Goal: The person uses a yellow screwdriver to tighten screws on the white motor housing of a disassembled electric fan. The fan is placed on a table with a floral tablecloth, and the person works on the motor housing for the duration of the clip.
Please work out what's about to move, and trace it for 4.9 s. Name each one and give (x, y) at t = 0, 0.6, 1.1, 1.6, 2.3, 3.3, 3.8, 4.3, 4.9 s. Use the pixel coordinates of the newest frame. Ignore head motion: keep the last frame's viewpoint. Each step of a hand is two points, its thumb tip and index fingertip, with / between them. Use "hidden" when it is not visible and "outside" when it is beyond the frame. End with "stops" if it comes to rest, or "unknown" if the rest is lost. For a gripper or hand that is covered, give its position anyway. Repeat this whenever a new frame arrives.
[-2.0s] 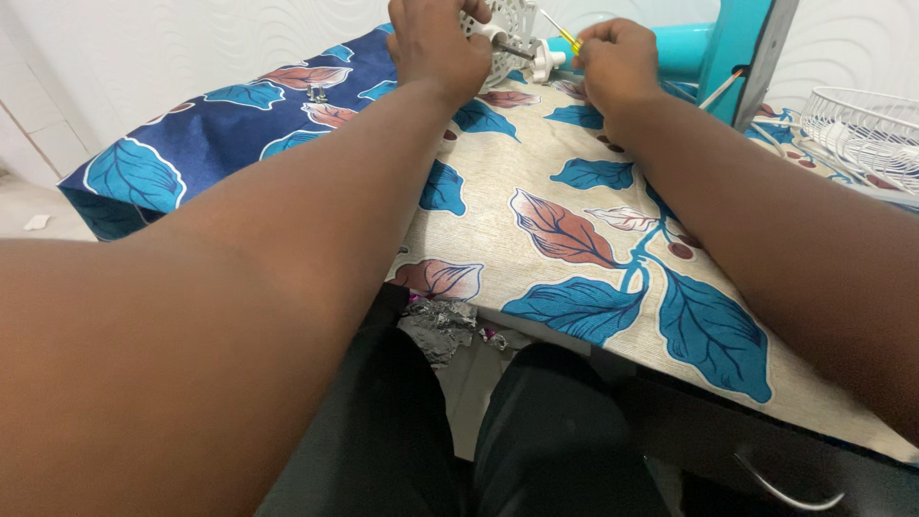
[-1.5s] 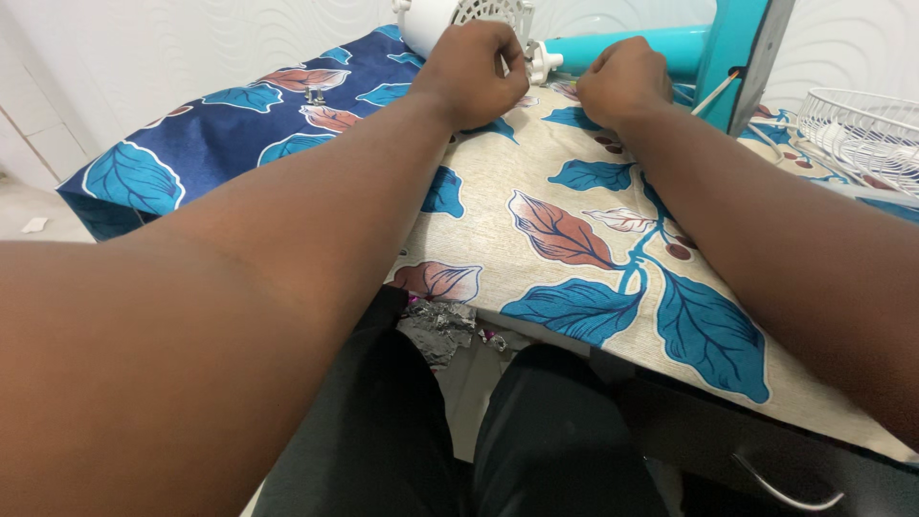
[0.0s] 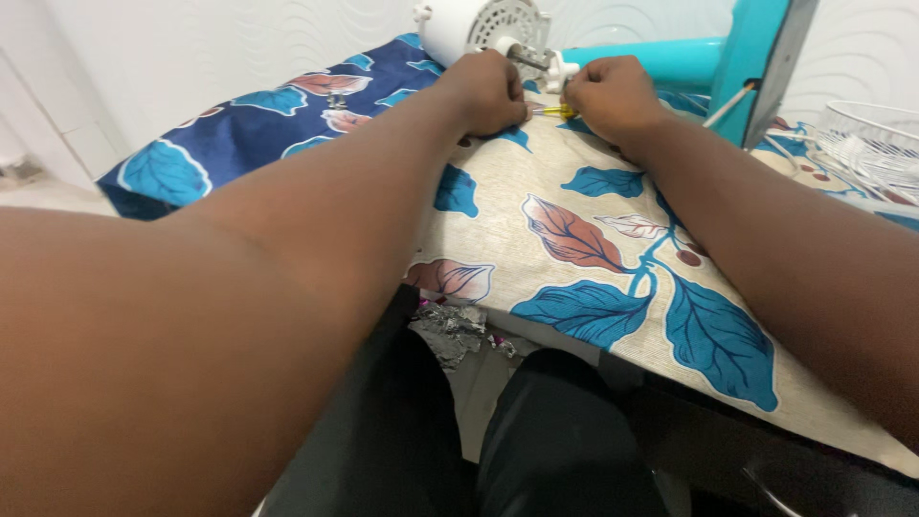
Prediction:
yellow screwdriver: (557, 111) (536, 113) (515, 113) stops
left hand: (528, 119)/(510, 107) (441, 108)/(447, 94) (333, 68)/(337, 63) (296, 72)/(300, 65) (303, 64)/(309, 65) (319, 81)/(323, 82) (311, 77)/(323, 82) (317, 85)/(330, 89) (311, 79)/(323, 82)
right hand: (572, 91)/(571, 103) (549, 100)/(543, 105) (535, 116)/(522, 108) stops

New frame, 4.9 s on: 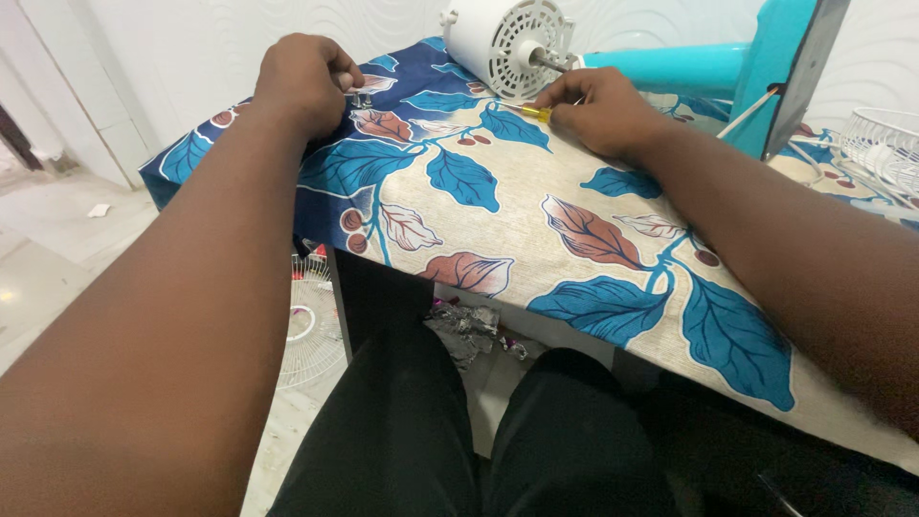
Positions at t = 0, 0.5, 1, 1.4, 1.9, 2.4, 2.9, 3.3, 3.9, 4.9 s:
yellow screwdriver: (534, 112) (562, 89) (569, 62) (568, 63) (567, 62) (588, 49) (600, 49) (598, 48) (611, 53) (595, 56)
teal fan with white motor housing: (510, 43) (519, 55) (528, 61) (531, 57) (534, 57) (535, 58) (532, 58) (534, 59) stops
left hand: (340, 79)/(351, 83) (512, 34)/(485, 24) (518, 31)/(491, 22) (515, 34)/(488, 25) (523, 34)/(502, 20) (516, 45)/(489, 26) (492, 56)/(483, 45) unknown
right hand: (552, 120)/(541, 110) (575, 77)/(562, 88) (554, 73)/(553, 70) (553, 77)/(549, 69) (554, 76)/(550, 72) (585, 61)/(588, 69) (591, 62)/(585, 64) (588, 68)/(582, 62) (578, 57)/(585, 43) (568, 68)/(587, 64)

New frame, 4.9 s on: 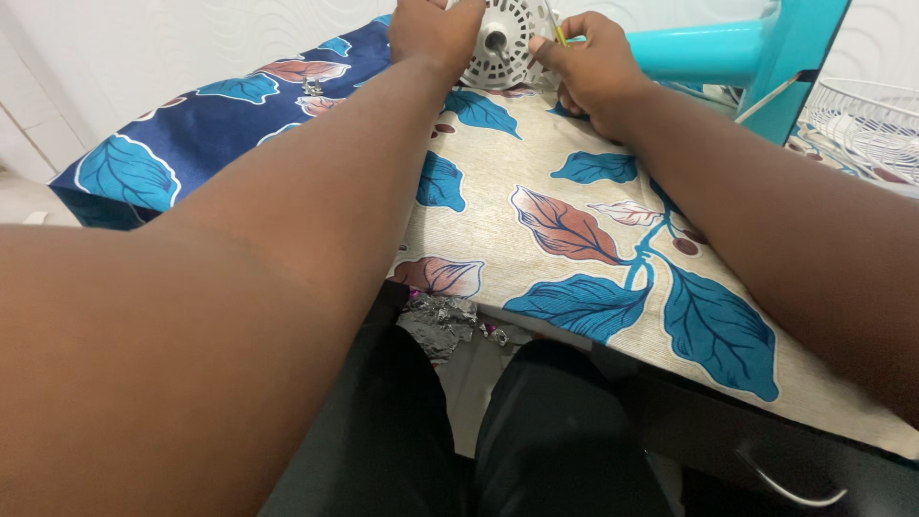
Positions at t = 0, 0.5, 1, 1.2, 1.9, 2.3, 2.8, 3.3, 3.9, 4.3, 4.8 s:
yellow screwdriver: (559, 32) (558, 30) (554, 43) (552, 41) (554, 40) (550, 44) (548, 41) (549, 45) (565, 40) (562, 40) (595, 28)
left hand: outside outside/(440, 2) (486, 8)/outside (488, 6)/outside (489, 2)/outside (501, 0)/outside (499, 5)/outside (501, 3)/outside (467, 4)/outside outside outside/(459, 1)
right hand: (531, 45)/(551, 41) (535, 39)/(544, 46) (511, 72)/(540, 41) (510, 64)/(539, 39) (518, 54)/(545, 46) (517, 58)/(539, 51) (516, 50)/(542, 62) (519, 60)/(548, 60) (531, 73)/(545, 62) (532, 61)/(541, 41) (548, 21)/(566, 42)

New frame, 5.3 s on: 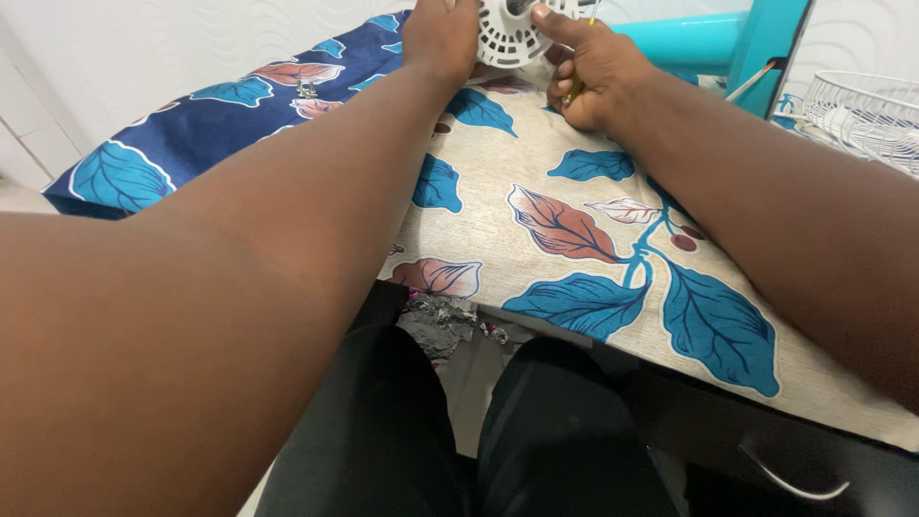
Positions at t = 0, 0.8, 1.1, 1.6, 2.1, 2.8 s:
yellow screwdriver: (586, 50) (597, 16) (599, 16) (588, 14) (578, 15) (586, 14)
left hand: outside/(457, 0) outside/(467, 9) outside/(460, 2) outside outside outside
right hand: (541, 12)/(557, 35) (541, 18)/(574, 14) (539, 19)/(565, 17) (531, 24)/(554, 2) (526, 30)/outside (539, 4)/outside

